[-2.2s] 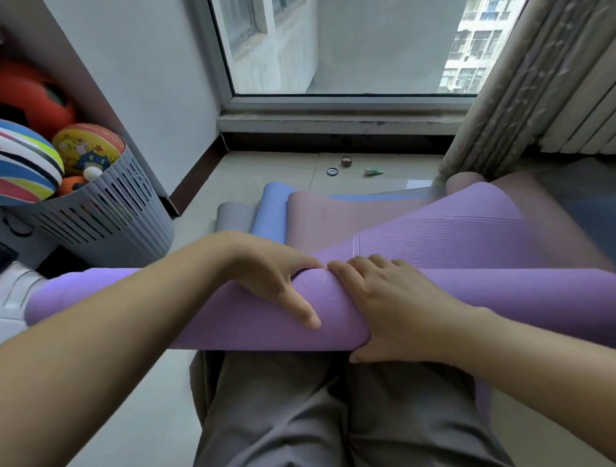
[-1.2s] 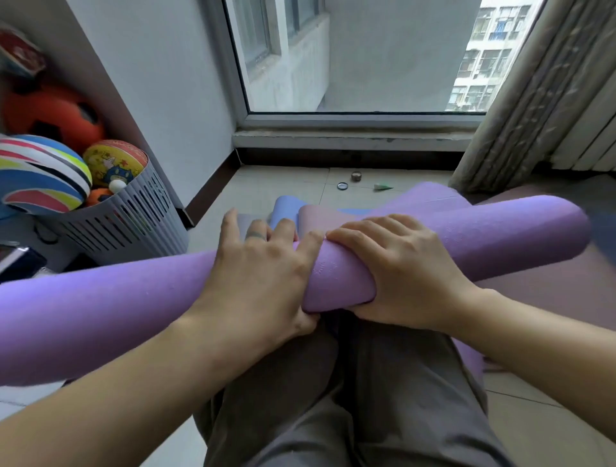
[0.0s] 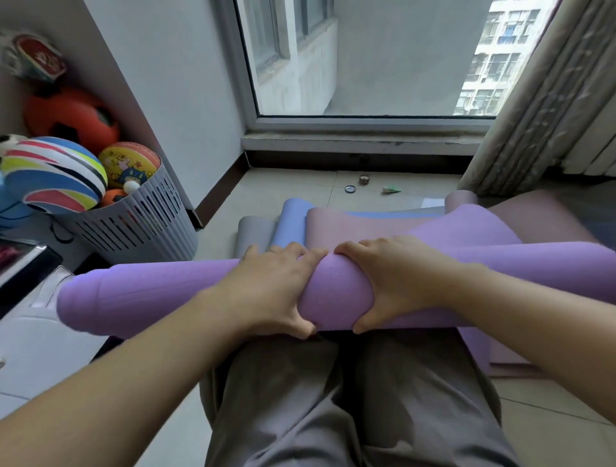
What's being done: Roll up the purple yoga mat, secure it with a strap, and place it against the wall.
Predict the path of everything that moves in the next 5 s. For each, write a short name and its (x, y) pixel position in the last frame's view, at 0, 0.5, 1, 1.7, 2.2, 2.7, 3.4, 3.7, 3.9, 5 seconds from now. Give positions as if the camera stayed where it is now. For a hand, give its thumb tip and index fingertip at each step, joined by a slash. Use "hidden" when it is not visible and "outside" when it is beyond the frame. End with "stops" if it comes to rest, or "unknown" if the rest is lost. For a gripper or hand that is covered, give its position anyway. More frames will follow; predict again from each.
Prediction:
purple yoga mat: (337, 287) (371, 314) (380, 301) (382, 316) (428, 295) (488, 295) (411, 320) (408, 311) (414, 309) (387, 343)
left hand: (319, 323)/(330, 243) (344, 349)/(369, 280) (363, 340)/(376, 256) (362, 349)/(383, 273) (395, 330)/(432, 246) (452, 325)/(508, 236) (375, 355)/(422, 267) (375, 355)/(422, 244) (384, 341)/(431, 234) (369, 383)/(391, 280)
right hand: (351, 329)/(337, 256) (386, 348)/(365, 290) (398, 348)/(374, 262) (395, 350)/(377, 277) (444, 344)/(426, 255) (518, 359)/(481, 255) (446, 382)/(410, 284) (450, 361)/(409, 283) (434, 370)/(413, 258) (400, 386)/(376, 293)

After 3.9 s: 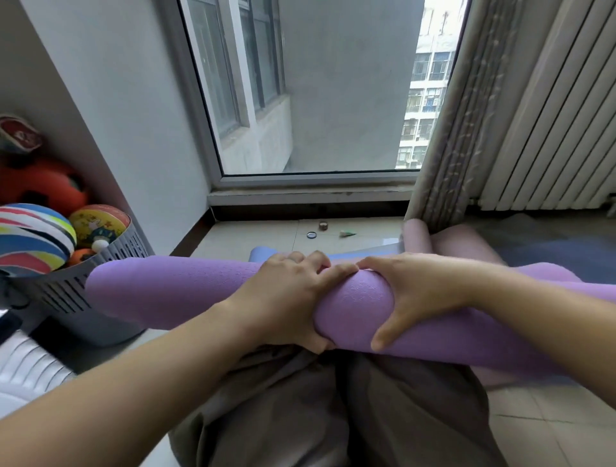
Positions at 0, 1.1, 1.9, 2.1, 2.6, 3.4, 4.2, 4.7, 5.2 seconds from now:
purple yoga mat: (353, 308) (340, 343) (326, 335) (314, 330) (317, 311) (315, 317) (315, 338) (313, 318) (312, 307)
left hand: (335, 337)/(358, 253) (329, 377)/(339, 294) (315, 372)/(322, 306) (306, 349)/(311, 299) (310, 341)/(314, 272) (305, 337)/(316, 289) (310, 383)/(318, 294) (310, 353)/(308, 275) (312, 335)/(306, 279)
right hand: (368, 345)/(351, 273) (351, 372)/(330, 307) (346, 369)/(311, 299) (340, 376)/(308, 292) (332, 342)/(309, 281) (332, 369)/(306, 290) (334, 373)/(312, 317) (327, 355)/(311, 296) (330, 350)/(309, 273)

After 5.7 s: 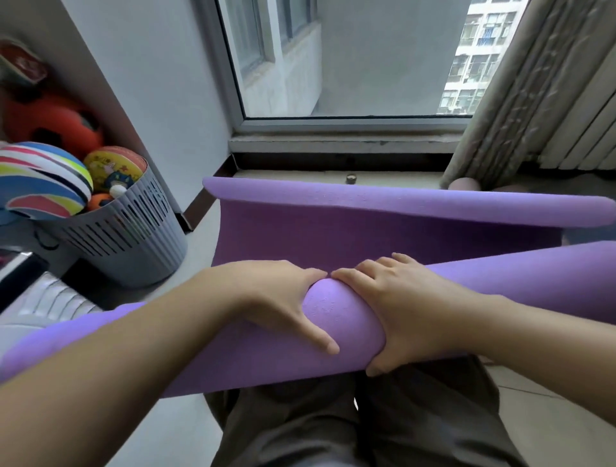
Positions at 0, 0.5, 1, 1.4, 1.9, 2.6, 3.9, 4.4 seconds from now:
purple yoga mat: (342, 310) (341, 294) (347, 275) (353, 332) (355, 315) (351, 281) (348, 269) (358, 246)
left hand: (339, 351)/(337, 288) (348, 341)/(337, 244) (338, 315)/(343, 222) (344, 384)/(357, 261) (344, 350)/(343, 270) (344, 323)/(345, 229) (322, 252)/(340, 228) (354, 215)/(344, 209)
right hand: (365, 377)/(329, 275) (361, 366)/(336, 246) (357, 323)/(340, 239) (375, 397)/(340, 288) (367, 361)/(352, 287) (370, 333)/(364, 244) (365, 251)/(370, 233) (367, 222)/(368, 209)

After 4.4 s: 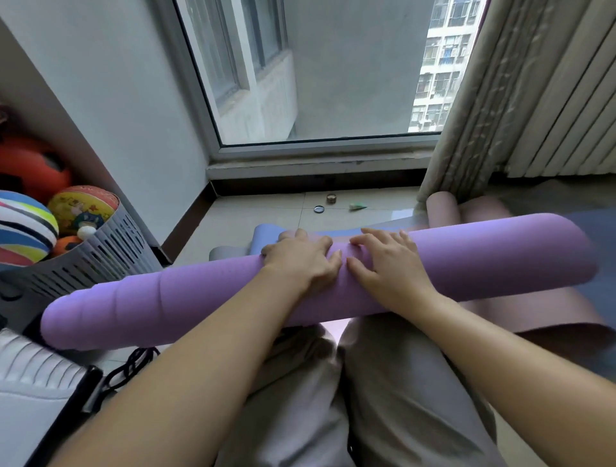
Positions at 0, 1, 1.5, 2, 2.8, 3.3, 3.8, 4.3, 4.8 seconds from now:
purple yoga mat: (342, 279) (406, 129) (384, 182) (357, 181) (335, 180) (349, 172) (343, 167) (341, 196) (341, 220)
left hand: (335, 249)/(325, 241) (327, 176)/(331, 142) (343, 216)/(343, 185) (302, 122)/(322, 159) (258, 17)/(304, 139) (325, 31)/(316, 126) (326, 74)/(314, 126) (323, 146)/(321, 176) (335, 190)/(329, 210)
right hand: (348, 257)/(349, 240) (364, 145)/(418, 144) (363, 208)/(418, 160) (414, 122)/(385, 163) (412, 15)/(368, 112) outside/(359, 82) outside/(334, 77) (355, 102)/(337, 137) (356, 153)/(338, 168)

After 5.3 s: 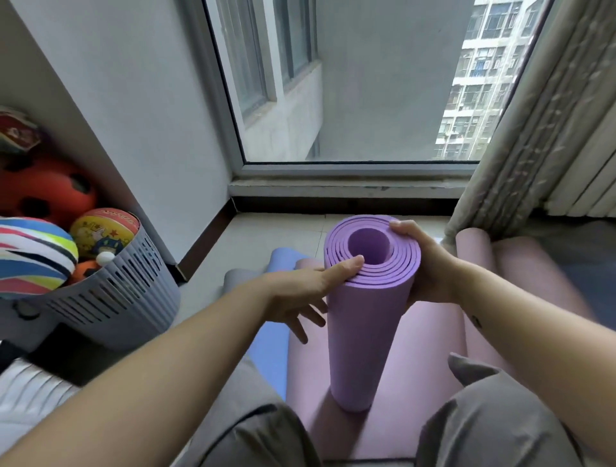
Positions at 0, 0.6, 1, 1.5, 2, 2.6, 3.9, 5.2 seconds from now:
purple yoga mat: (366, 313) (370, 329) (363, 351) (361, 358) (380, 339) (395, 313) (222, 371) (238, 328)
black elastic strap: hidden hidden hidden hidden hidden hidden (103, 384) (148, 317)
left hand: (366, 258)/(350, 281) (352, 268)/(365, 235) (350, 285)/(367, 253) (355, 279)/(344, 281) (391, 304)/(395, 243) (331, 281)/(371, 266) (138, 386)/(140, 371) (144, 305)/(162, 301)
right hand: (388, 224)/(361, 258) (397, 238)/(358, 279) (397, 303)/(369, 297) (380, 284)/(356, 258) (414, 265)/(396, 226) (406, 305)/(388, 277) (144, 376)/(150, 361) (189, 323)/(187, 302)

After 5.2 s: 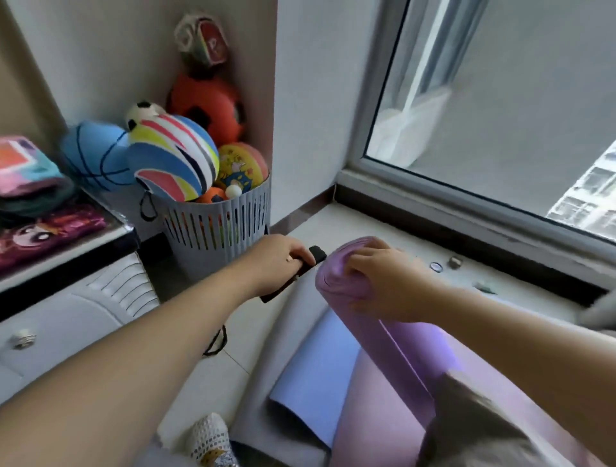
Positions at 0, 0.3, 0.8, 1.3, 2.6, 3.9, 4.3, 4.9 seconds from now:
purple yoga mat: (395, 337) (575, 406) outside outside outside stops
black elastic strap: (298, 272) (472, 242) outside outside outside outside outside outside
left hand: (300, 256)/(318, 261) (482, 257)/(472, 270) outside outside unknown
right hand: (344, 302)/(343, 276) (568, 306)/(567, 258) outside outside outside outside outside outside

